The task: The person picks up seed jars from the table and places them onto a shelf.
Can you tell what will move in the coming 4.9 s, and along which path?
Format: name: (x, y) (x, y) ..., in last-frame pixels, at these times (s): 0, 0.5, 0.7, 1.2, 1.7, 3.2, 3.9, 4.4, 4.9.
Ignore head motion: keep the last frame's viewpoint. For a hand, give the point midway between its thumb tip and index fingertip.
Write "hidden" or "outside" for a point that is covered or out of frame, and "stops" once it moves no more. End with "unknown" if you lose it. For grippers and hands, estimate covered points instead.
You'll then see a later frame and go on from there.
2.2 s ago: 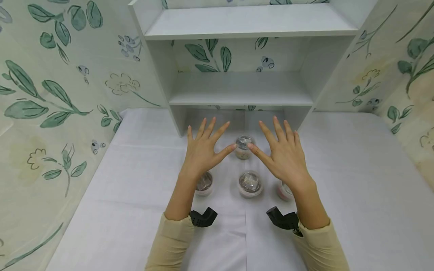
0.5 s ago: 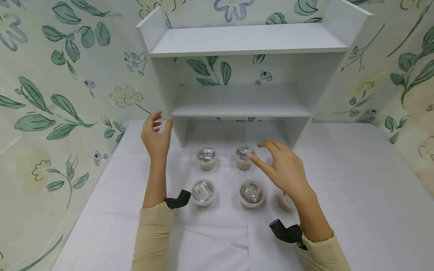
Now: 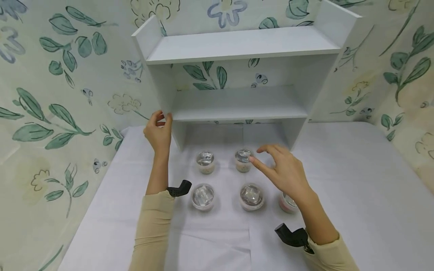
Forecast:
clear seed jar with red label: (290, 202) (290, 202) (290, 202) (290, 202) (290, 202) (290, 198) (300, 195) (318, 182) (319, 178)
right hand: (259, 156) (278, 162) (280, 170) (282, 190) (285, 198) (292, 201) (302, 196) (314, 186) (317, 176)

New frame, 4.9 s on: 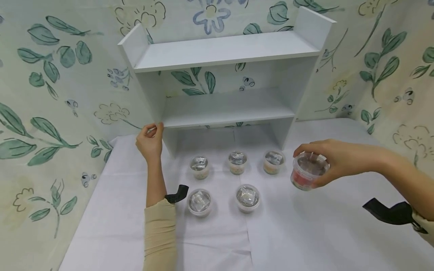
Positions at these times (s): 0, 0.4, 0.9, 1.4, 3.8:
clear seed jar with red label: (309, 171) (312, 155) (311, 125) (311, 101) (290, 29)
right hand: (307, 172) (311, 155) (311, 121) (312, 93) (292, 20)

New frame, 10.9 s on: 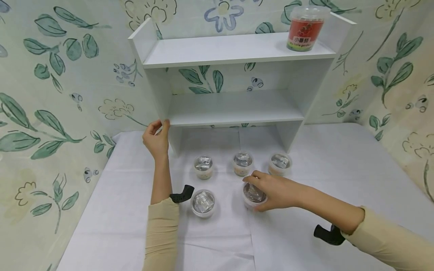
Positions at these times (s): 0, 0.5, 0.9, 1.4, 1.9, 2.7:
clear seed jar with red label: (255, 194) (265, 173) (271, 161) (263, 148) (263, 123) hidden
right hand: (253, 196) (262, 174) (267, 163) (260, 150) (260, 123) unknown

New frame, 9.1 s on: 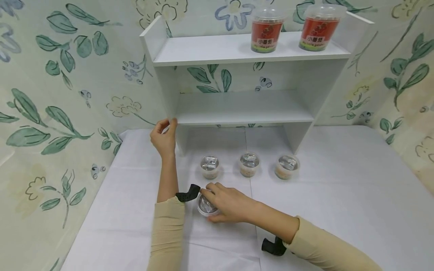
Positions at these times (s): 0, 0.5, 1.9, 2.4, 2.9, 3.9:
clear seed jar with red label: (209, 204) (209, 204) (231, 182) (234, 158) (241, 106) (211, 38)
right hand: (207, 206) (206, 207) (226, 183) (230, 158) (237, 100) (206, 24)

